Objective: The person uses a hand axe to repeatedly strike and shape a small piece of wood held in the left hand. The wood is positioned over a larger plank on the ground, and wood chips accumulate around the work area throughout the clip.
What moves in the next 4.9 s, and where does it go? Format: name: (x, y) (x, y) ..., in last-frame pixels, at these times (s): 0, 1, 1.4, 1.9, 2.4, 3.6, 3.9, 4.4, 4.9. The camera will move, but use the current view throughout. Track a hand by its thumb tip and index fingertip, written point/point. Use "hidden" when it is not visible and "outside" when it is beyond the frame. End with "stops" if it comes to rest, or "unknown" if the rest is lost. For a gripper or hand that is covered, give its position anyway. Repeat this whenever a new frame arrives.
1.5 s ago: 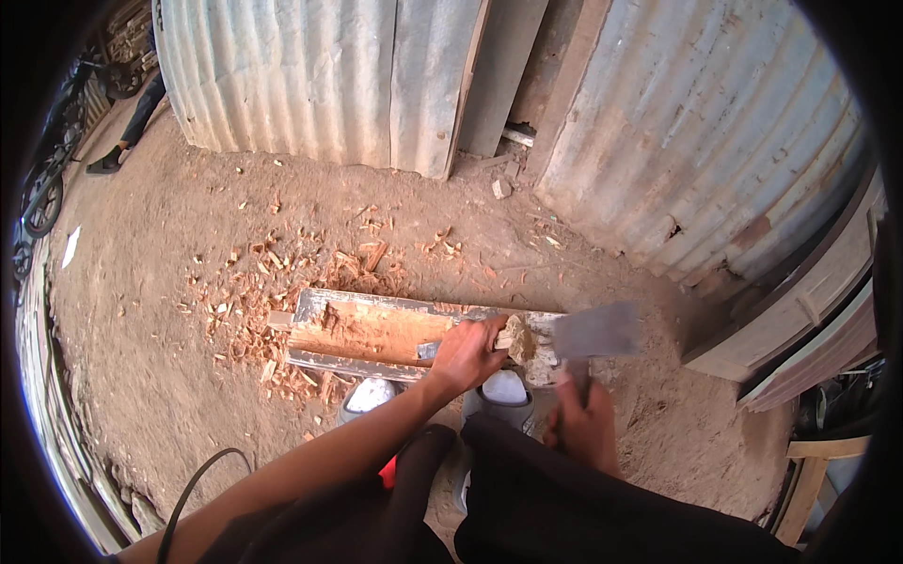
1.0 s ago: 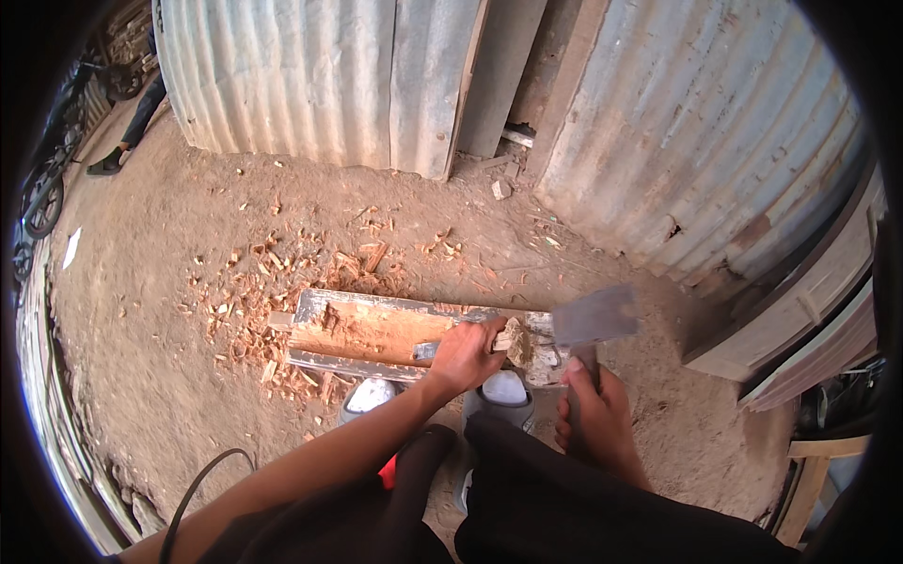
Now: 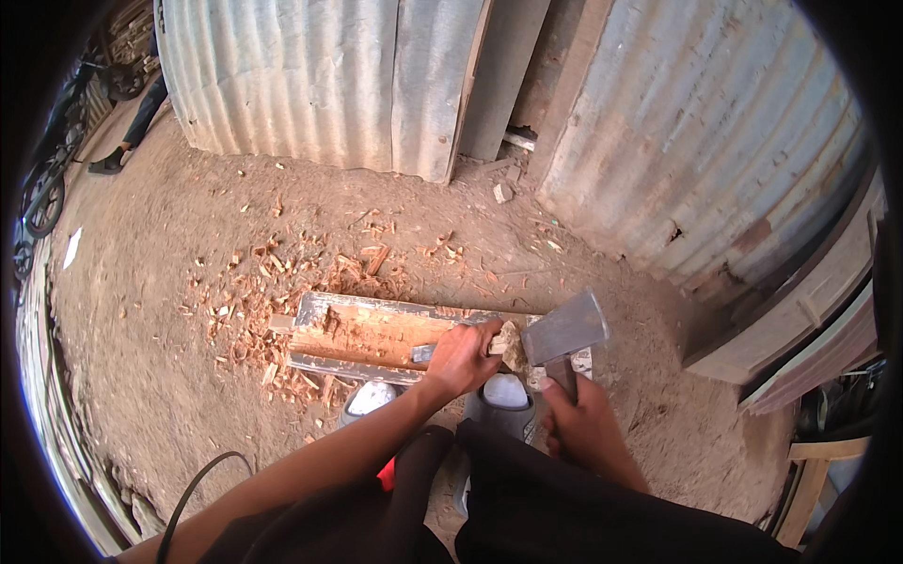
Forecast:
hand axe: (560, 343) (585, 339) (570, 341) (574, 335) (546, 336) (557, 341) (541, 344) (536, 329) (596, 325)
chisel with frayed wooden handle: (483, 347) (478, 349) (476, 349) (466, 342) (461, 339) (457, 343) (453, 344) (444, 343) (488, 353)
left hand: (498, 353)/(495, 331) (494, 356)/(491, 335) (490, 359)/(489, 339) (482, 349)/(481, 330) (477, 343)/(473, 326) (473, 348)/(472, 330) (469, 347)/(468, 333) (462, 349)/(457, 330) (511, 358)/(503, 346)
right hand: (560, 371)/(559, 395) (564, 377)/(558, 396) (543, 379)/(542, 397) (552, 381)/(552, 401) (541, 371)/(539, 395) (549, 376)/(547, 395) (535, 377)/(534, 397) (523, 370)/(522, 393) (571, 376)/(571, 382)

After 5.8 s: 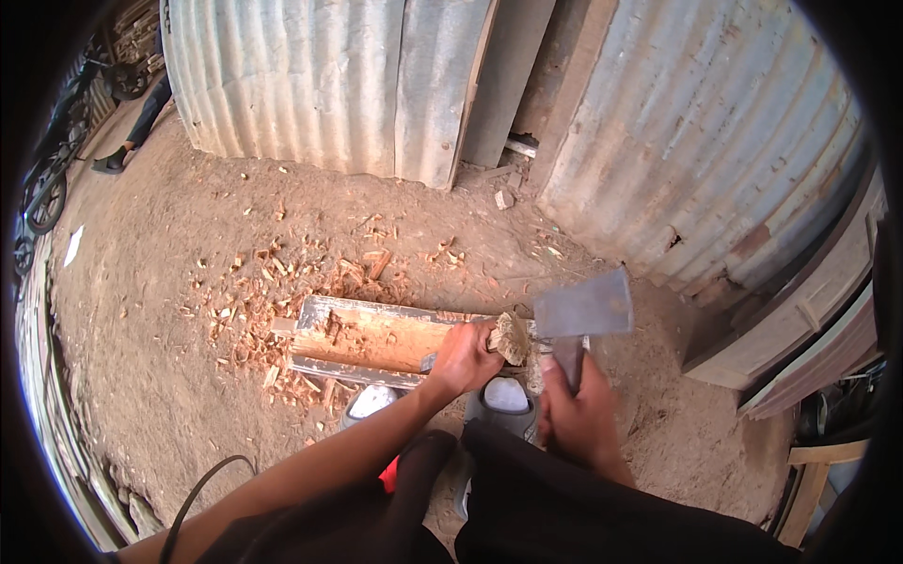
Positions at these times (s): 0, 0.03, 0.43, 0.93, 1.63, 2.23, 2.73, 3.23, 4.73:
hand axe: (573, 321) (564, 327) (558, 337) (553, 335) (569, 331) (576, 325) (569, 356) (561, 356) (553, 357)
left hand: (499, 349)/(502, 335) (499, 350)/(502, 336) (497, 354)/(496, 339) (498, 352)/(496, 338) (497, 358)/(497, 333) (499, 356)/(491, 341) (503, 365)/(498, 346) (506, 368)/(504, 341) (499, 374)/(502, 345)
right hand: (540, 371)/(546, 385) (541, 373)/(547, 387) (555, 374)/(559, 392) (548, 366)/(550, 383) (551, 372)/(555, 389) (547, 362)/(545, 378) (559, 387)/(560, 402) (552, 387)/(554, 403) (548, 387)/(549, 402)

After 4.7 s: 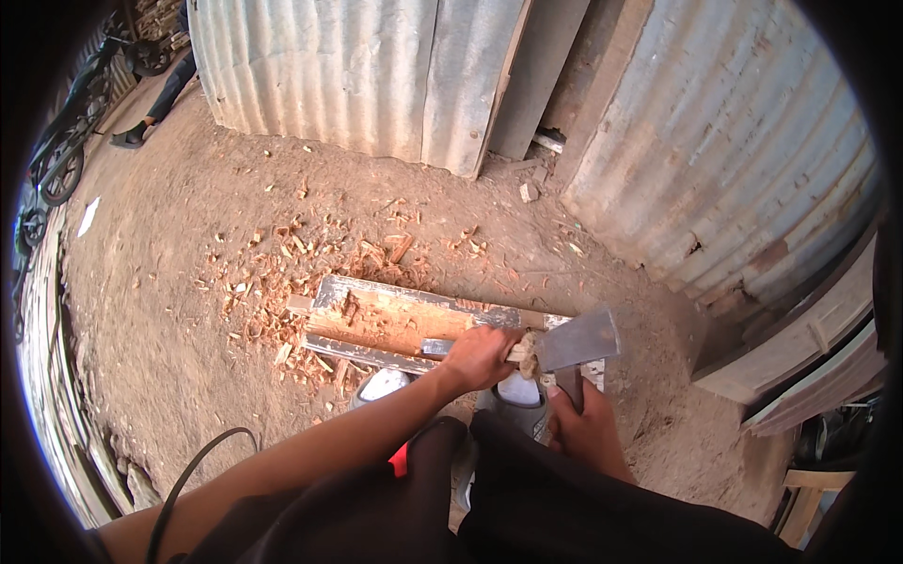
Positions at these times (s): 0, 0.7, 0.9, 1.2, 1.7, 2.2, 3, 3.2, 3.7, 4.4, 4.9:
hand axe: (570, 352) (549, 361) (570, 352) (582, 346) (568, 357) (581, 352) (585, 354) (592, 352) (574, 350) (586, 341) (574, 351)
chisel with frayed wooden handle: (495, 351) (473, 357) (479, 349) (498, 352) (492, 351) (502, 353) (506, 346) (505, 348) (494, 341) stops
left hand: (513, 366)/(519, 337) (487, 370)/(501, 339) (498, 363)/(504, 338) (516, 365)/(519, 345) (510, 364)/(520, 336) (521, 365)/(527, 341) (520, 357)/(522, 336) (520, 358)/(523, 337) (515, 350)/(516, 330) (510, 347)/(502, 334) (510, 355)/(505, 338)
right hand: (563, 382)/(562, 397) (539, 395)/(542, 410) (554, 388)/(554, 403) (561, 386)/(560, 400) (557, 391)/(559, 406) (564, 389)/(565, 404) (573, 388)/(570, 404) (576, 390)/(574, 404) (565, 387)/(565, 403) (564, 377)/(563, 391) (559, 384)/(561, 396)

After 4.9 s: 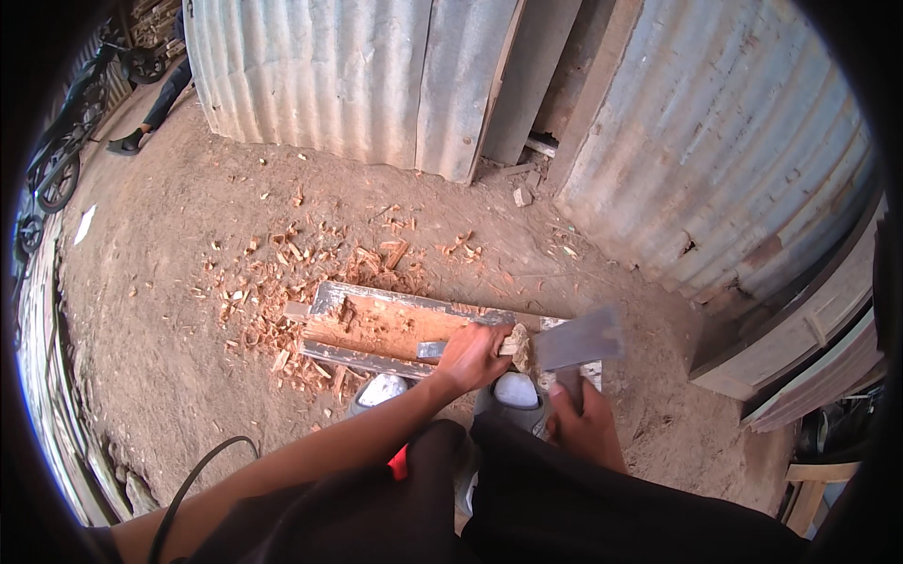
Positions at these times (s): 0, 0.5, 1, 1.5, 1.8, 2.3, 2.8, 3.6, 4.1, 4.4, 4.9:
hand axe: (570, 351) (564, 349) (581, 332) (574, 336) (574, 340) (551, 347) (549, 348) (521, 338) (581, 344) (598, 343) (573, 328)
chisel with frayed wooden handle: (487, 347) (485, 347) (483, 345) (482, 347) (480, 350) (472, 346) (469, 347) (447, 341) (494, 338) stops
left hand: (506, 357)/(501, 340) (506, 357)/(501, 341) (504, 354)/(499, 338) (502, 356)/(502, 338) (501, 359)/(497, 342) (493, 354)/(490, 338) (488, 356)/(484, 341) (465, 346)/(462, 334) (517, 347)/(510, 334) (512, 345)/(512, 329) (506, 350)/(507, 338)
right hand: (556, 385)/(558, 396) (558, 377)/(558, 393) (560, 368)/(558, 388) (561, 369)/(559, 387) (561, 371)/(561, 388) (542, 379)/(543, 394) (541, 382)/(543, 400) (517, 377)/(520, 393) (574, 382)/(569, 398) (593, 381)/(584, 394) (555, 376)/(556, 392)

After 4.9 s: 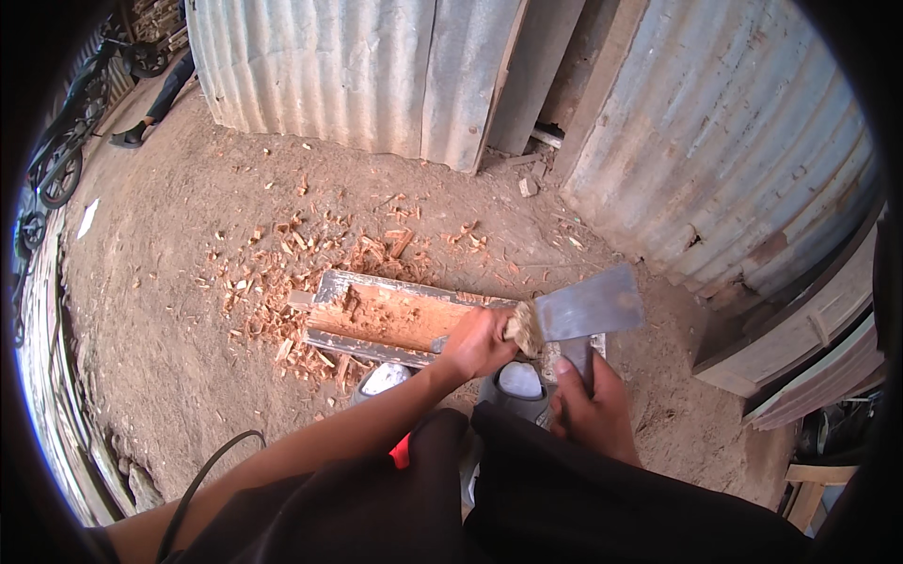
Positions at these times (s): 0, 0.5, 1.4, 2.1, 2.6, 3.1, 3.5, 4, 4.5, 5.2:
hand axe: (578, 319) (565, 328) (573, 319) (561, 321) (577, 314) (580, 313) (550, 323) (553, 325) (566, 312) (544, 325)
chisel with frayed wooden handle: (495, 331) (487, 326) (489, 331) (481, 326) (482, 326) (477, 327) (473, 329) stops
left hand: (511, 340)/(512, 328) (506, 334)/(506, 318) (506, 340)/(503, 324) (503, 330)/(500, 313) (501, 332)/(495, 317) (499, 333)/(492, 318) (495, 333)/(489, 318) (493, 331)/(487, 313) (489, 329)/(483, 314) (486, 333)/(481, 318)
right hand: (560, 367)/(560, 383) (560, 369)/(562, 386) (562, 360)/(561, 378) (553, 357)/(555, 373) (554, 353)/(554, 372) (556, 351)/(555, 373) (540, 358)/(544, 378) (549, 352)/(549, 373) (541, 346)/(541, 365) (535, 361)/(539, 378)

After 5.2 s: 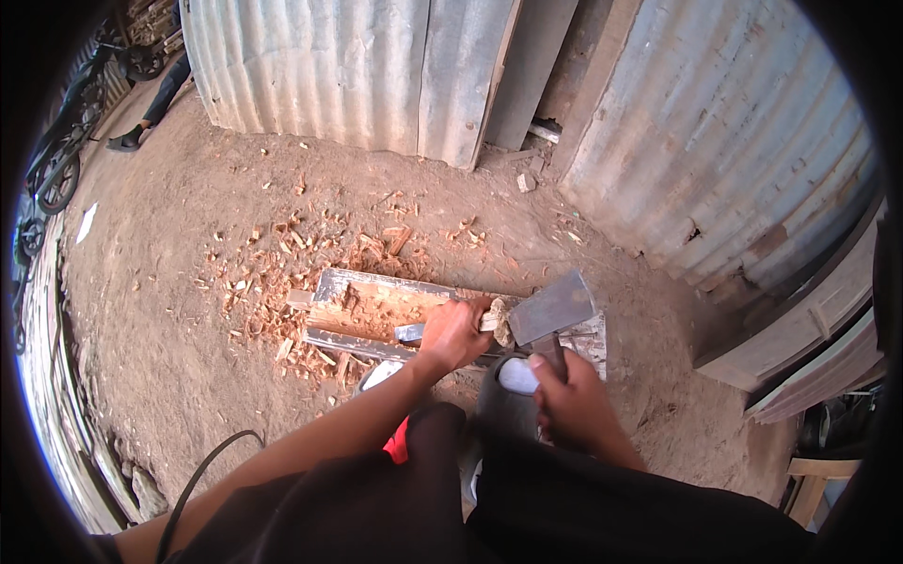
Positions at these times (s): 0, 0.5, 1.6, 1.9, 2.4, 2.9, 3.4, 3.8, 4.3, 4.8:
hand axe: (545, 320) (546, 314) (564, 319) (532, 322) (604, 327) (620, 309) (585, 321) (553, 356) (585, 346) (567, 334)
chisel with frayed wooden handle: (467, 324) (466, 318) (464, 325) (454, 325) (499, 333) (503, 309) (509, 327) (477, 347) (493, 337) (487, 339)
left hand: (486, 328)/(481, 314) (487, 325)/(479, 310) (475, 334)/(473, 318) (470, 335)/(469, 320) (521, 344)/(515, 329) (525, 319)/(515, 315) (525, 338)/(516, 332) (492, 357)/(494, 347) (504, 348)/(502, 342) (498, 347)/(500, 339)
right hand: (536, 356)/(540, 374) (541, 347)/(542, 365) (542, 352)/(543, 369) (520, 356)/(524, 370) (592, 367)/(585, 381) (598, 360)/(595, 365) (577, 368)/(578, 376) (544, 393)/(549, 402) (575, 382)/(573, 396) (558, 375)/(559, 389)

